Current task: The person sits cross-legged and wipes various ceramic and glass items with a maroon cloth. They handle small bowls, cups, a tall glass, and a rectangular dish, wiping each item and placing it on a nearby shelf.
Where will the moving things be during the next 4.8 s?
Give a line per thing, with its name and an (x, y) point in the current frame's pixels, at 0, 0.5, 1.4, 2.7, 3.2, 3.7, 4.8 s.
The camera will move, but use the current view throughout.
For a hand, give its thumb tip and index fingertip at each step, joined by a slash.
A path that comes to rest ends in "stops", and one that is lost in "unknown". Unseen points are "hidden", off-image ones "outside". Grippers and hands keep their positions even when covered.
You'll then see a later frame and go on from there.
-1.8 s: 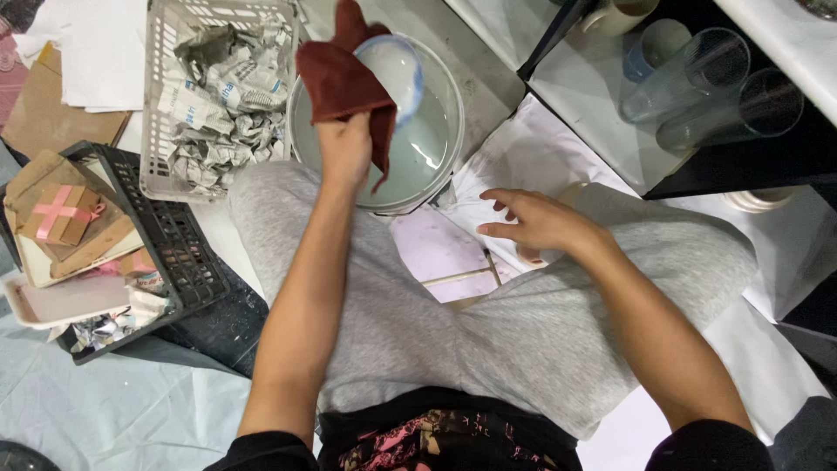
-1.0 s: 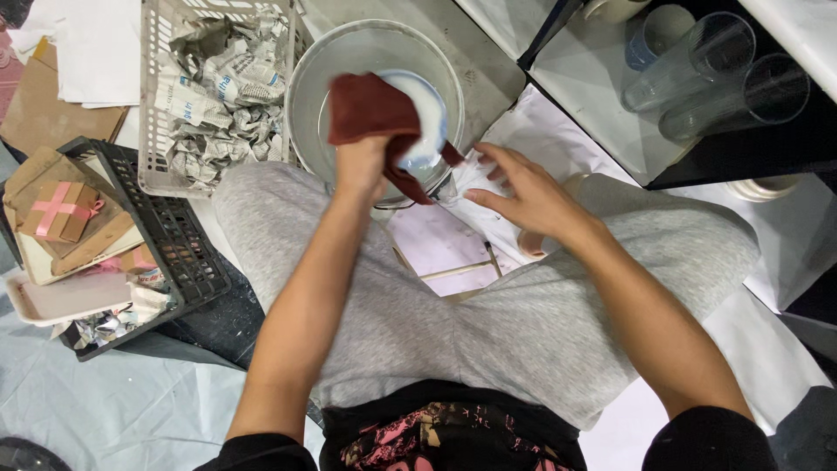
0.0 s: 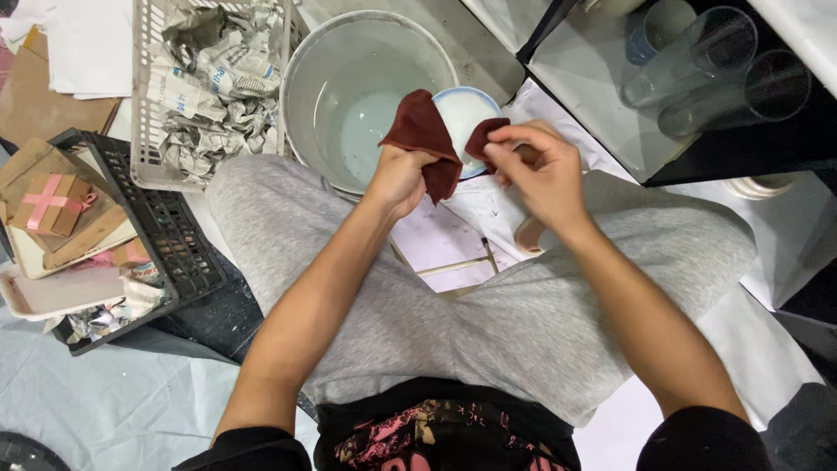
maroon cloth: (425, 135) (440, 146) (444, 149) (449, 157) (450, 162) (458, 167) (447, 155)
blue-rimmed white ceramic dish: (466, 128) (472, 140) (473, 136) (484, 141) (489, 162) (496, 165) (486, 168)
left hand: (439, 151)/(439, 126) (442, 141)/(450, 134) (450, 141)/(453, 126) (452, 154)/(457, 138) (464, 192)/(471, 180) (470, 206)/(484, 187) (461, 150)/(466, 136)
right hand: (494, 151)/(493, 140) (489, 140)/(491, 169) (490, 145)/(487, 161) (489, 169)/(501, 164) (500, 123)/(500, 138) (478, 161)/(519, 158) (481, 160)/(489, 158)

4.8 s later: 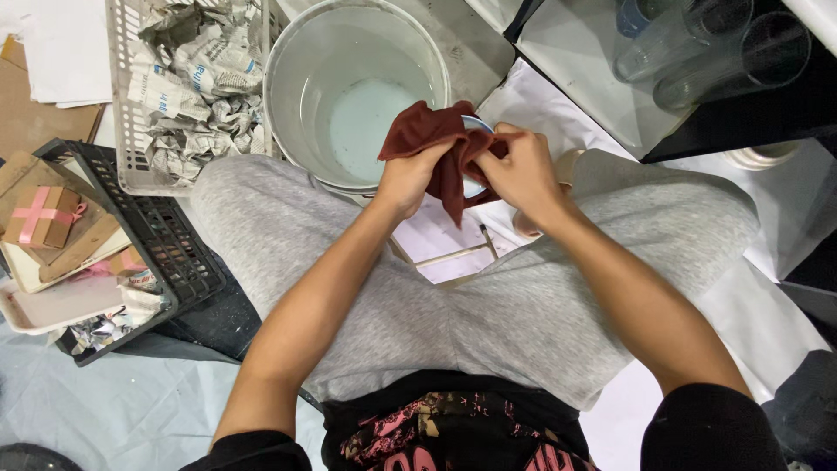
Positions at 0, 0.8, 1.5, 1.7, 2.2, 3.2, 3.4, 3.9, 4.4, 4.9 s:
maroon cloth: (435, 144) (431, 150) (420, 144) (432, 156) (439, 182) (489, 186) (475, 188) (494, 201) (554, 206) (459, 163)
blue-rimmed white ceramic dish: (476, 154) (460, 132) (459, 141) (461, 153) (485, 185) (778, 167) (763, 156) (751, 155) (777, 146) (777, 146)
left hand: (449, 138)/(454, 123) (439, 148)/(449, 131) (434, 147)/(431, 131) (430, 139)/(429, 127) (429, 132)/(447, 127) (464, 129)/(488, 121) (418, 137)/(509, 175) (440, 128)/(530, 185) (519, 140)/(584, 186) (315, 155)/(429, 174)
right hand: (470, 147)/(478, 145) (462, 158)/(479, 127) (469, 176)/(473, 153) (479, 154)/(490, 130) (517, 187)/(526, 192) (772, 188)/(757, 186) (751, 179)/(748, 170) (767, 170)/(759, 172) (777, 193)/(785, 192) (593, 126)/(584, 119)

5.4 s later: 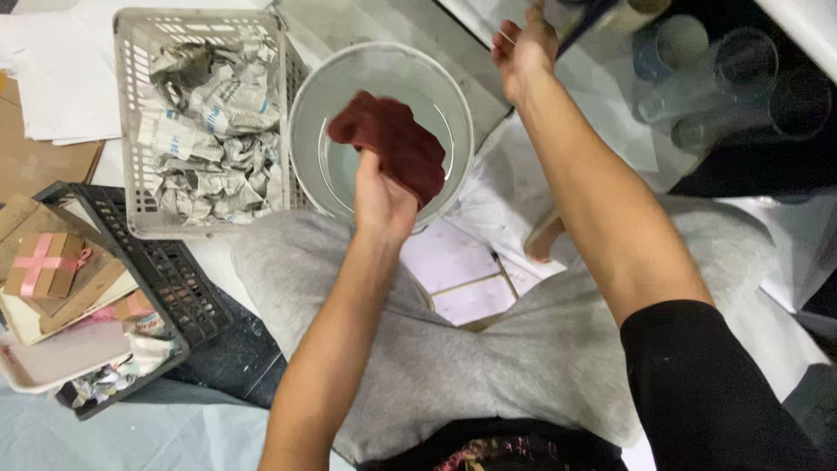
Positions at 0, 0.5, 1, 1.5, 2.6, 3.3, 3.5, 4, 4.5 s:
maroon cloth: (390, 141) (381, 120) (384, 117) (398, 128) (436, 187) (438, 174) (436, 183) (452, 193) (461, 197)
small white ceramic lid: hidden outside outside (484, 20) (472, 197) (482, 186) (485, 184) (484, 211) (506, 203)
left hand: (369, 132)/(388, 114) (384, 122)/(377, 95) (368, 126)/(375, 96) (364, 122)/(395, 101) (456, 182)/(457, 171) (469, 177)/(467, 170) (454, 168)/(461, 169) (479, 203)/(469, 187) (486, 221)/(486, 202)
right hand: (539, 5)/(527, 13) outside/(546, 2) outside/(556, 3) (494, 59)/(486, 83) (491, 217)/(492, 235) (501, 204)/(502, 224) (510, 196)/(512, 217) (502, 206)/(504, 224) (529, 171)/(532, 168)

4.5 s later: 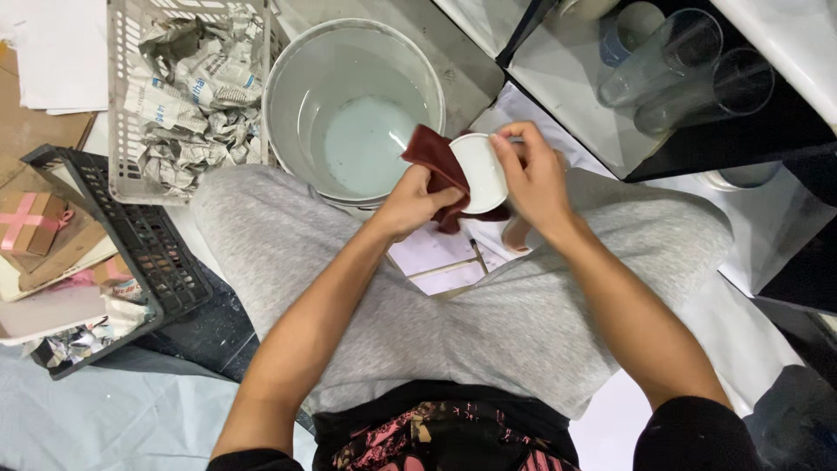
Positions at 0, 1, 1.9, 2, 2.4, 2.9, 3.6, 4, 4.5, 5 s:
maroon cloth: (435, 167) (438, 177) (439, 155) (441, 160) (450, 167) (448, 187) (448, 179) (437, 191) (461, 198) (500, 266)
small white ceramic lid: (477, 173) (436, 157) (454, 140) (460, 147) (451, 139) (459, 158) (470, 149) (457, 154) (478, 172) (537, 254)
left hand: (459, 192)/(461, 174) (435, 158)/(425, 135) (439, 158)/(442, 151) (441, 160)/(446, 157) (440, 163)/(448, 157) (431, 166)/(449, 165) (438, 177)/(449, 172) (427, 161)/(435, 159) (454, 178)/(458, 171) (504, 211)/(515, 220)
right hand: (497, 139)/(501, 137) (494, 169)/(493, 159) (468, 169)/(472, 129) (463, 182)/(468, 135) (475, 147)/(470, 137) (462, 179)/(479, 148) (468, 174)/(484, 146) (460, 189)/(458, 158) (499, 197)/(505, 191) (592, 276)/(581, 271)

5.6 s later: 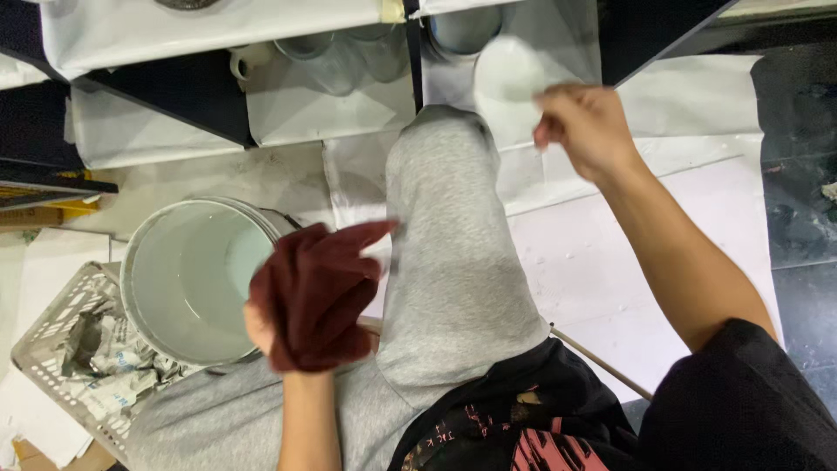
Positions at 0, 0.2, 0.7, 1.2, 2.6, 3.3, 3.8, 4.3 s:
maroon cloth: (314, 294) (290, 289) (278, 288) (252, 263) (141, 295) (166, 287) (100, 375) (117, 351)
small white ceramic lid: (510, 85) (502, 25) (462, 28) (461, 27) hidden hidden hidden hidden
white ceramic lid with blue knob: hidden hidden hidden hidden (236, 40) (144, 170) (112, 266) (132, 272)
left hand: (361, 276)/(338, 238) (347, 271)/(307, 244) (236, 276)/(291, 239) (248, 277)/(245, 255) (184, 291)/(167, 285) (169, 312)/(159, 292) (107, 399)/(95, 379) (136, 361)/(115, 349)
right hand: (542, 96)/(537, 104) (534, 34)/(526, 47) (493, 28)/(489, 41) (491, 53)/(505, 83) (217, 51)/(219, 65) (167, 177)/(177, 186) (138, 248)/(150, 242) (151, 257)/(174, 251)

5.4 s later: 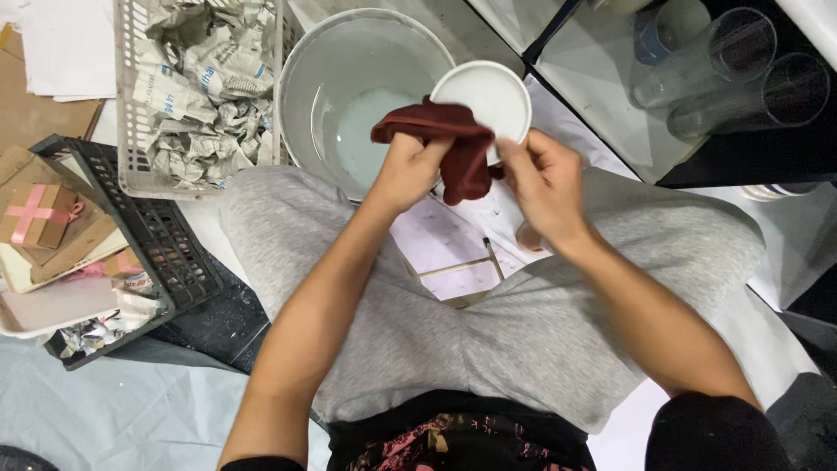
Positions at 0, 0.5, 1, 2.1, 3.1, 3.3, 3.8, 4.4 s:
maroon cloth: (442, 137) (444, 139) (428, 138) (455, 151) (465, 151) (467, 148) (441, 164) (443, 159)
white ceramic lid with blue knob: (481, 107) (472, 120) (458, 123) (474, 123) (506, 133) (487, 120) (474, 139) (446, 127)
left hand: (450, 131)/(461, 125) (463, 159)/(461, 131) (426, 119)/(426, 112) (457, 141)/(455, 126) (453, 141)/(468, 135) (459, 142)/(470, 140) (449, 155)/(456, 141) (436, 155)/(444, 117)
right hand: (505, 144)/(500, 164) (489, 158)/(477, 170) (448, 199)/(464, 170) (494, 135)/(506, 159) (494, 127)/(509, 132) (512, 133)/(501, 115) (464, 177)/(461, 147) (516, 154)/(503, 129)

